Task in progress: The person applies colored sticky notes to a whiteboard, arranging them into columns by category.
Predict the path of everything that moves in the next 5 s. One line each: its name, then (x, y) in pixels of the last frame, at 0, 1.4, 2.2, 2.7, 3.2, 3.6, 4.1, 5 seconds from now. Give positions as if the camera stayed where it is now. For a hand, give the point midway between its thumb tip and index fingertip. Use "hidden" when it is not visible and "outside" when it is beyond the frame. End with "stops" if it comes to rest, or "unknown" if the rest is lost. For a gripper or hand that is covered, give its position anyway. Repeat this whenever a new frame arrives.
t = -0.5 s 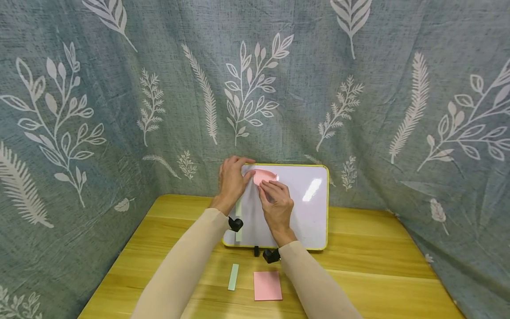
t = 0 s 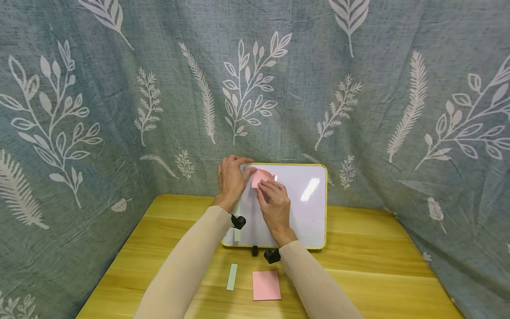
left hand: (261, 164) (260, 166) (261, 164) (257, 165) (252, 173) (254, 196) (259, 226) (264, 268)
right hand: (264, 185) (275, 182) (285, 188) (289, 203) (290, 217) (288, 227) (285, 238) (277, 262)

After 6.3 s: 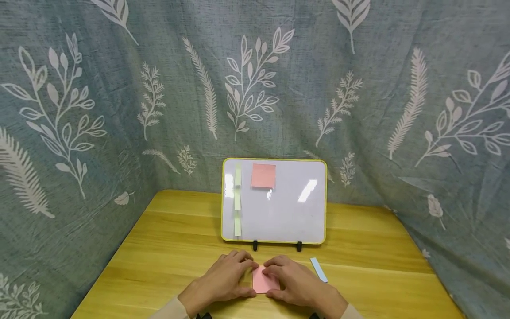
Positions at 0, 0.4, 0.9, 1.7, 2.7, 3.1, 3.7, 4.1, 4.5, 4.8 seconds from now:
pink square sticky note: (265, 279) (264, 279) (262, 276) (263, 273) (261, 268) (263, 265) (266, 262) (271, 256) (280, 240) (286, 227)
right hand: (270, 278) (269, 278) (271, 277) (273, 274) (270, 264) (270, 261) (274, 256) (279, 251) (288, 237) (294, 224)

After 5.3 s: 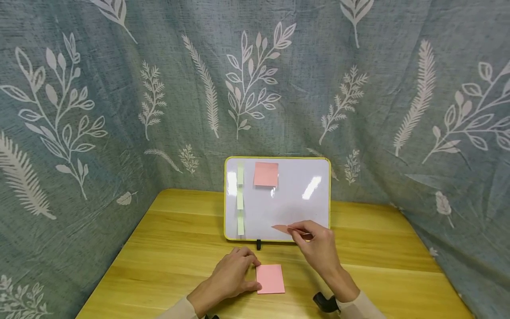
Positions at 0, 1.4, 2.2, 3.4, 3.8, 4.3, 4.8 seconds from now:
pink square sticky note: (284, 229) (278, 211) (270, 200) (264, 195) stops
left hand: (266, 273) (261, 236) (257, 203) (256, 181) (257, 177) (261, 174) (262, 173)
right hand: (294, 227) (285, 217) (275, 207) (267, 200) stops

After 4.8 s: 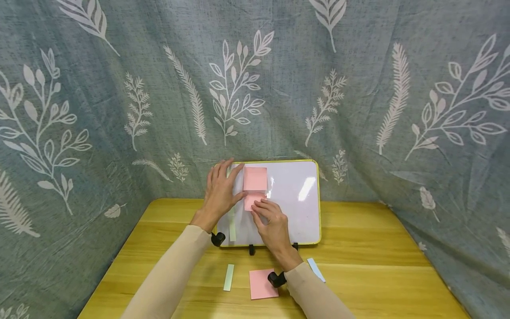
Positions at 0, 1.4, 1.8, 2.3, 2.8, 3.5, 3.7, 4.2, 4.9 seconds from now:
left hand: (251, 178) (250, 175) (251, 175) (251, 176) (251, 175) (250, 177) (249, 180) (249, 193) (256, 235)
right hand: (258, 207) (254, 205) (253, 207) (254, 207) (263, 205) (275, 206) (277, 209) (280, 222) (274, 242)

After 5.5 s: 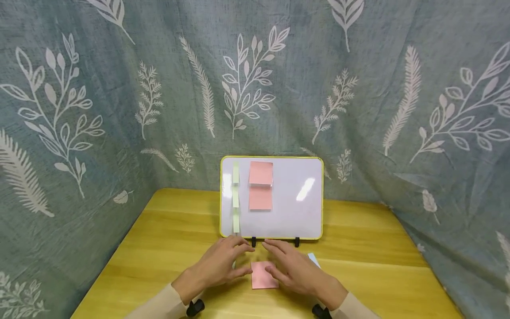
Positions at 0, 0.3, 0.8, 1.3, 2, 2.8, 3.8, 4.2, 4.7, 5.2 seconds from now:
pink square sticky note: (264, 275) (264, 275) (264, 275) (264, 275) (263, 274) (259, 268) (260, 268) (261, 264) (263, 262) (265, 259)
left hand: (259, 256) (259, 263) (259, 272) stops
right hand: (271, 251) (269, 259) (268, 266) (266, 271) (266, 270) (268, 267) (268, 265) (271, 261) (272, 256) (274, 253)

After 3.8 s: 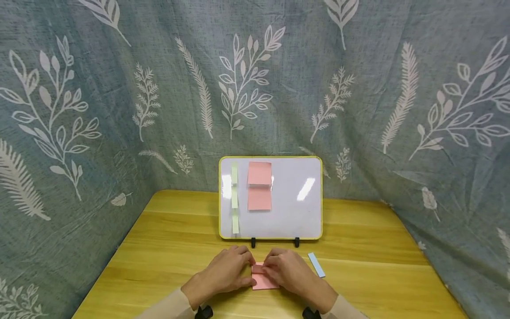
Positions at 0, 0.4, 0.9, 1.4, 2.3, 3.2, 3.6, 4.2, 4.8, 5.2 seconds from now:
pink square sticky note: (260, 269) (261, 265) (263, 262) (265, 260) (269, 255) (282, 234) (279, 230) (270, 224) (264, 220) (258, 219)
left hand: (260, 270) (260, 269) (260, 270) (260, 268) (261, 268) (263, 269) (263, 269) (262, 264) (243, 218) (235, 206)
right hand: (268, 265) (271, 261) (272, 257) (274, 253) (281, 248) (289, 233) (289, 229) (280, 227) (269, 223) (263, 221)

